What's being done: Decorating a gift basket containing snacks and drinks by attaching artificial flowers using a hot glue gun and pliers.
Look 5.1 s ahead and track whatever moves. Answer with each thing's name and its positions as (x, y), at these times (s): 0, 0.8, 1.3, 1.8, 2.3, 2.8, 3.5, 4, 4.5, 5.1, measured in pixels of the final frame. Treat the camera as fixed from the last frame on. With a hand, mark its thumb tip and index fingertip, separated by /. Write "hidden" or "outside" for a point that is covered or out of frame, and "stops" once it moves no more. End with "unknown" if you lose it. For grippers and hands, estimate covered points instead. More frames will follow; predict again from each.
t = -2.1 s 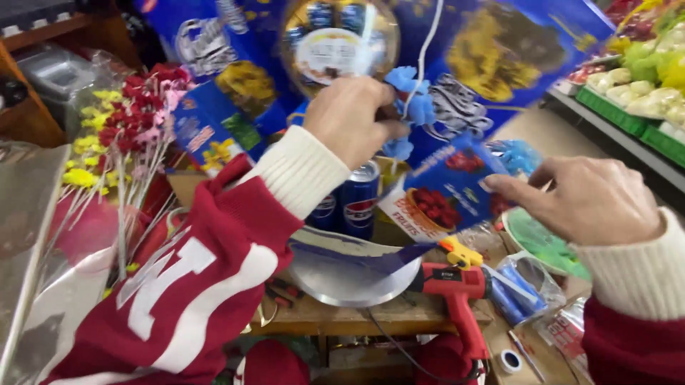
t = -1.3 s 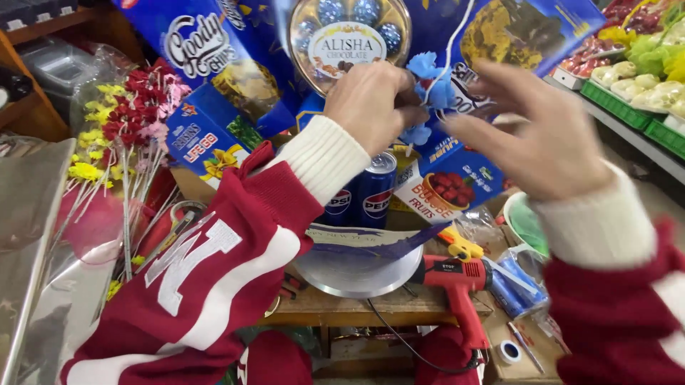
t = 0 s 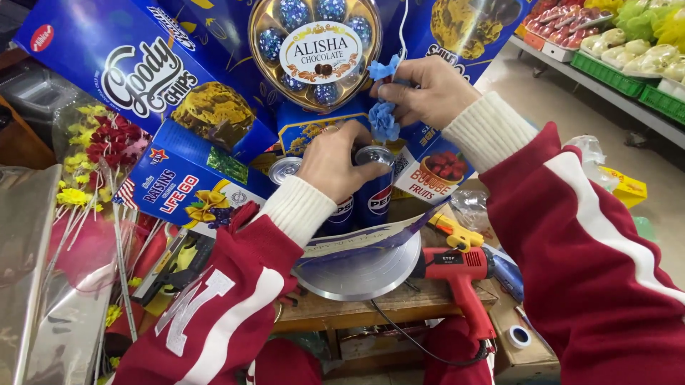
blue artificial flower sprig: (383, 98) (382, 112) (383, 111) (388, 113) (387, 119) (387, 121) (397, 123) (396, 126) stops
left hand: (386, 168)/(367, 146) (374, 159)/(382, 150) (380, 173)/(382, 149) (378, 172)/(381, 148) (380, 170)/(382, 149) (379, 171)/(382, 150) (380, 169)/(375, 157) (365, 186)/(362, 171) (371, 186)/(369, 171) (374, 181)/(368, 169)
right hand: (379, 90)/(372, 95) (377, 104)/(375, 113) (374, 103)/(376, 112) (386, 105)/(393, 77) (375, 122)/(373, 120) (373, 118)/(386, 135) (425, 110)/(435, 75) (428, 169)/(431, 149) (391, 141)/(389, 139) (396, 142)/(388, 166)

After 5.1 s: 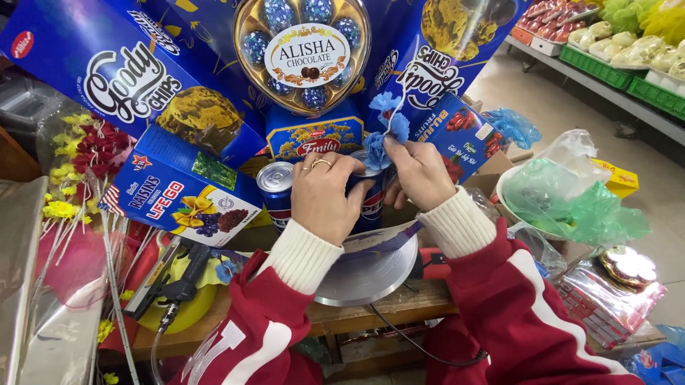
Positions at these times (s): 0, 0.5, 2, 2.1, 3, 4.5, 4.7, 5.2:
blue artificial flower sprig: (383, 128) (385, 128) (372, 139) stops
blue artificial flower sprig: (227, 269) (227, 269) (227, 269) (227, 269) (170, 294) (216, 143) (232, 174) (242, 186)
left hand: (367, 182)/(361, 170) (367, 182)/(361, 173) (278, 357)/(272, 349) (244, 353)/(237, 347) (203, 294)/(199, 295) (309, 269)/(285, 255) (315, 280)/(293, 261) (325, 284)/(299, 260)
right hand: (388, 142)/(380, 167) (383, 144)/(377, 152) unknown

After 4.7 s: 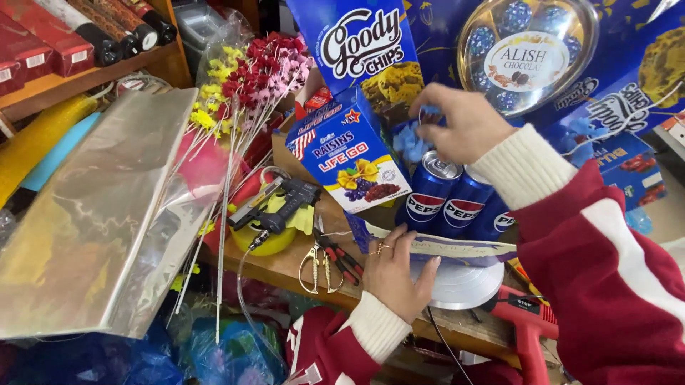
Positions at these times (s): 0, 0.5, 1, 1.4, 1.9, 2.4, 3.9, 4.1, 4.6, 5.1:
blue artificial flower sprig: (412, 139) (417, 152) (452, 115) (458, 119) (470, 106) (533, 92) (492, 215) (514, 231) (442, 211) (431, 229)
left hand: (435, 260)/(414, 236) (440, 268)/(417, 238) (442, 274)/(421, 239) (444, 278)/(423, 241) (443, 279)/(425, 241) (443, 220)/(443, 191) (487, 286)/(488, 282) (495, 300)/(496, 296) (480, 286)/(482, 276) (478, 307)/(473, 299)
right hand: (419, 131)/(413, 118) (425, 141)/(430, 113) (471, 78)/(460, 85) (468, 72)/(455, 86) (479, 60)/(468, 74) (555, 34)/(529, 48) (483, 307)/(471, 301) (479, 317)/(468, 308) (484, 310)/(466, 298) (480, 314)/(475, 313)

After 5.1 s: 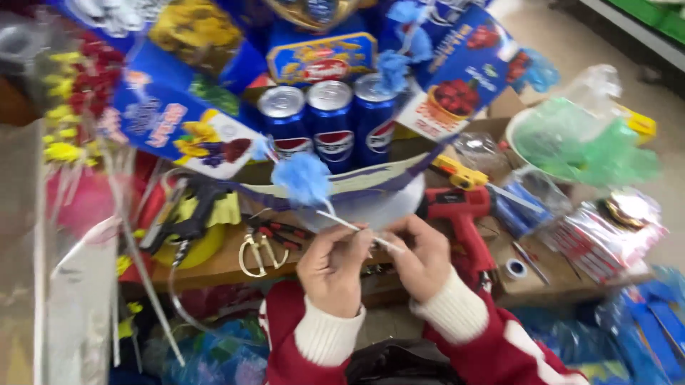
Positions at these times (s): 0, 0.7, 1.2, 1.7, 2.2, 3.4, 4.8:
blue artificial flower sprig: (302, 179) (268, 180) (229, 224) (227, 232) (257, 216) (247, 216) (219, 220)
yellow hot glue gun: (460, 173) (461, 169) (454, 203) (442, 265) (423, 268) (430, 269) (516, 259)
left hand: (366, 237)/(360, 231) (318, 224)/(306, 216) (283, 223)/(282, 222) (278, 226)/(281, 232) (296, 230)/(291, 225) (288, 230)/(280, 223) (270, 228)/(260, 226)
right hand: (386, 235)/(384, 236) (460, 183)/(470, 173) unknown

